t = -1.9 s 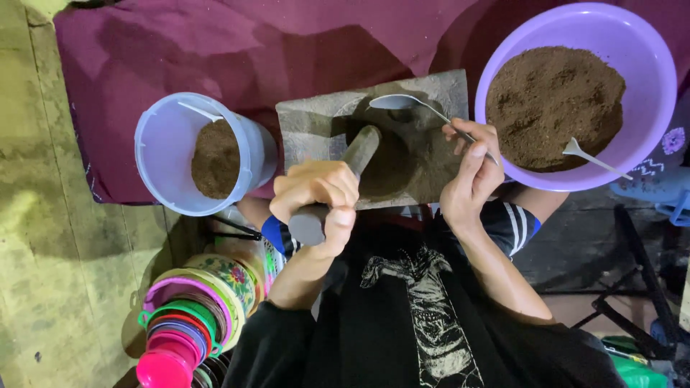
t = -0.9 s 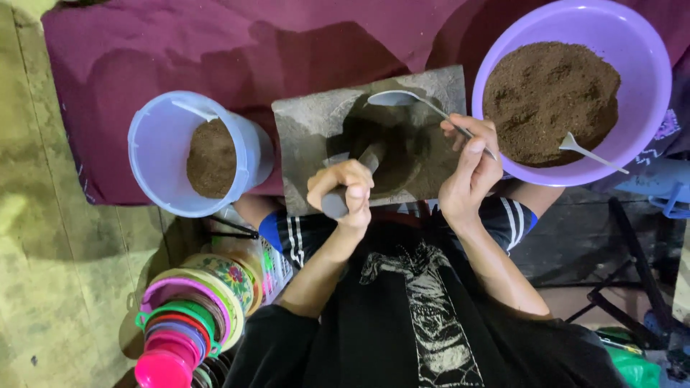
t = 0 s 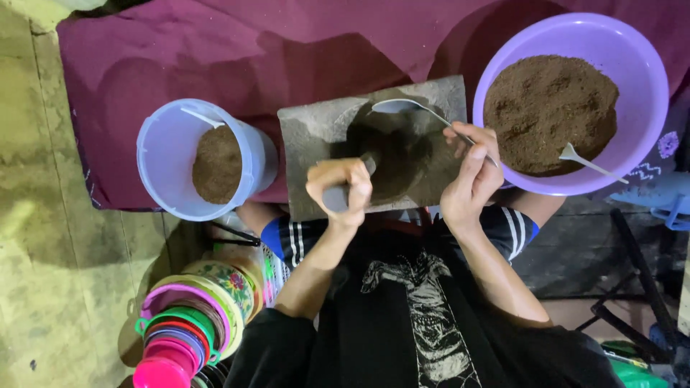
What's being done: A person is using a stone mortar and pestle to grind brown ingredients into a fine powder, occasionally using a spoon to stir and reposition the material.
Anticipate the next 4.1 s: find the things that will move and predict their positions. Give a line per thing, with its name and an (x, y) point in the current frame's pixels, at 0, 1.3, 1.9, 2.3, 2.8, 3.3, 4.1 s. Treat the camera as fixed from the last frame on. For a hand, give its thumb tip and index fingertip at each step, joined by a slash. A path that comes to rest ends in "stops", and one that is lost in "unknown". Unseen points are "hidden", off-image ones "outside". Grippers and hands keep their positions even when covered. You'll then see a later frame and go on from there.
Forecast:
gray stone pestle: (350, 183) (369, 182) (350, 182) (344, 170) (343, 186) (324, 197) (329, 184)
left hand: (374, 177)/(356, 200) (389, 177)/(379, 209) (368, 181)/(346, 216) (362, 159)/(347, 189) (360, 165)/(347, 196) (333, 229)/(321, 243) (328, 206)/(327, 228)

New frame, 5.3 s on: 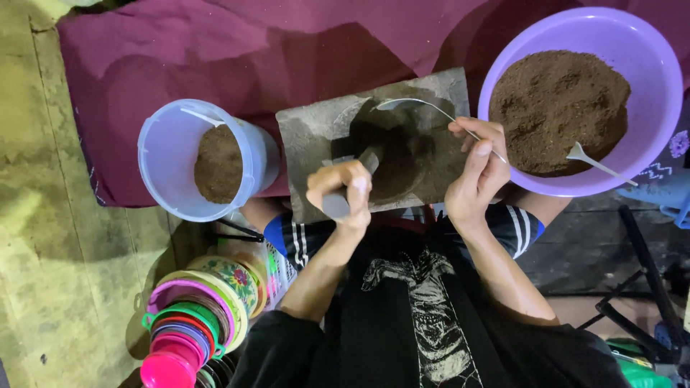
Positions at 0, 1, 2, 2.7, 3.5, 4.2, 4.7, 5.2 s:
gray stone pestle: (353, 181) (338, 178) (343, 180) (342, 185) (327, 184) (331, 178) (350, 181) (355, 192)
left hand: (368, 169)/(359, 199) (359, 183)/(341, 217) (354, 177)/(350, 203) (343, 190)/(341, 217) (332, 186)/(324, 221) (347, 174)/(332, 208) (361, 172)/(350, 200) (376, 181)/(357, 209)

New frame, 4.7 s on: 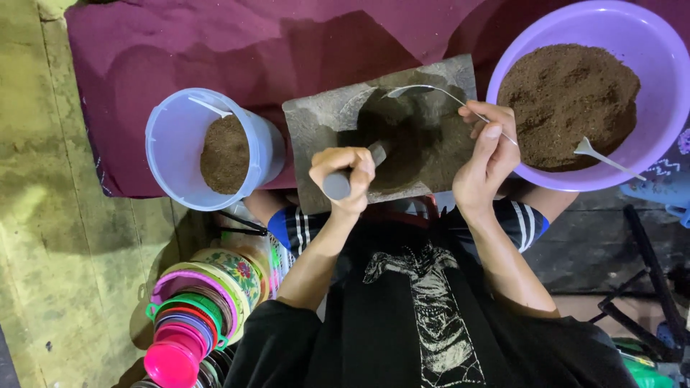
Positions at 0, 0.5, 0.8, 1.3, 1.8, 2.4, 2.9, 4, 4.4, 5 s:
gray stone pestle: (358, 168) (363, 176) (364, 170) (369, 172) (351, 172) (362, 171) (368, 170) (354, 171) (364, 174) (349, 185)
left hand: (370, 159)/(357, 187) (385, 165)/(365, 194) (374, 156)/(360, 184) (383, 159)/(365, 193) (370, 170)/(353, 202) (379, 163)/(361, 192) (385, 156)/(367, 185) (374, 165)/(362, 191) (381, 167)/(364, 193) (359, 192)/(346, 209)

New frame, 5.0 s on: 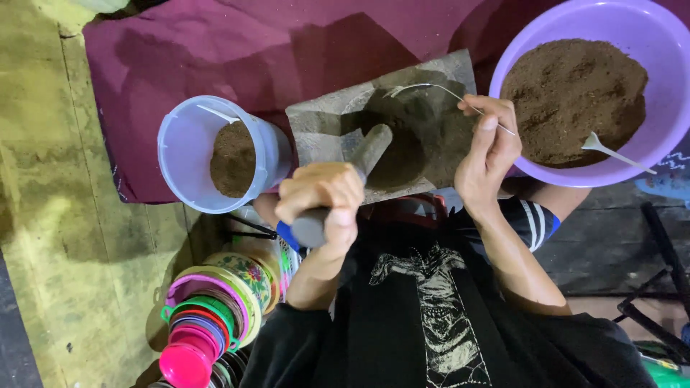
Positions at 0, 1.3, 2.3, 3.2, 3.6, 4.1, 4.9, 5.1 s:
gray stone pestle: (347, 179) (366, 167) (358, 157) (338, 164) (355, 159) (350, 164) (350, 166) (359, 159)
left hand: (357, 185)/(345, 203) (366, 154)/(366, 184) (372, 151)/(356, 182) (325, 139)/(334, 179) (360, 135)/(354, 170) (366, 159)/(357, 192) (337, 149)/(345, 181) (355, 142)/(359, 175)
right hand: (494, 115)/(461, 99) (501, 108)/(467, 92) (488, 107)/(459, 89) (487, 106)/(457, 89) (490, 107)/(459, 89) (486, 110)/(457, 94) stops

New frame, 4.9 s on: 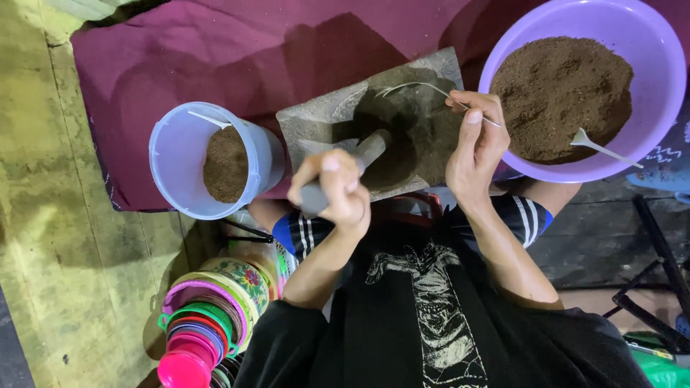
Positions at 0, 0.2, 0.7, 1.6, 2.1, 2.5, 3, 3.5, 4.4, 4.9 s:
gray stone pestle: (347, 169) (356, 162) (335, 182) (341, 168) (347, 153) (360, 159) (332, 168) (342, 154) (342, 165) (357, 171)
left hand: (334, 152)/(342, 184) (352, 145)/(356, 178) (347, 195)/(338, 218) (310, 158)/(328, 187) (360, 147)/(346, 174) (386, 138)/(364, 168) (324, 159)/(327, 191) (347, 141)/(342, 175) (332, 163)/(332, 192) (371, 158)/(356, 186)

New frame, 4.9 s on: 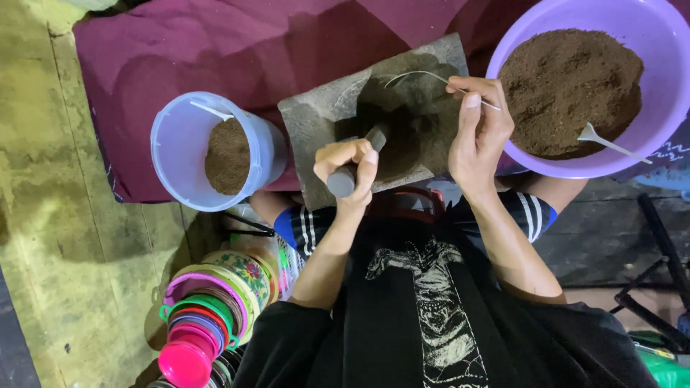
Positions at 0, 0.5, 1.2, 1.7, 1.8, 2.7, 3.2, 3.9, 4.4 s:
gray stone pestle: (359, 160) (355, 153) (341, 163) (346, 150) (343, 139) (349, 151) (336, 137) (345, 169) (338, 159)
metal spoon: (444, 80) (450, 80) (450, 81) (451, 83) (453, 82) (434, 103) (446, 120) (432, 125) (425, 130)
rectangular stone mortar: (378, 121) (378, 121) (378, 121) (378, 121) (378, 121) (382, 133) (378, 144) stops
left hand: (373, 145)/(358, 175) (379, 152)/(354, 174) (306, 147)/(314, 186) (331, 127)/(337, 159) (337, 121)/(333, 154) (364, 140)/(342, 167) (340, 121)/(328, 148) (355, 158)/(346, 191) (359, 147)/(334, 181)
right hand: (475, 90)/(449, 79) (481, 91)/(452, 82) (478, 89)/(448, 80) (478, 92)/(452, 83) (477, 92)/(454, 83) (464, 101)/(443, 108) (478, 123)/(452, 125) (436, 140)/(428, 126) (427, 139)/(419, 127)

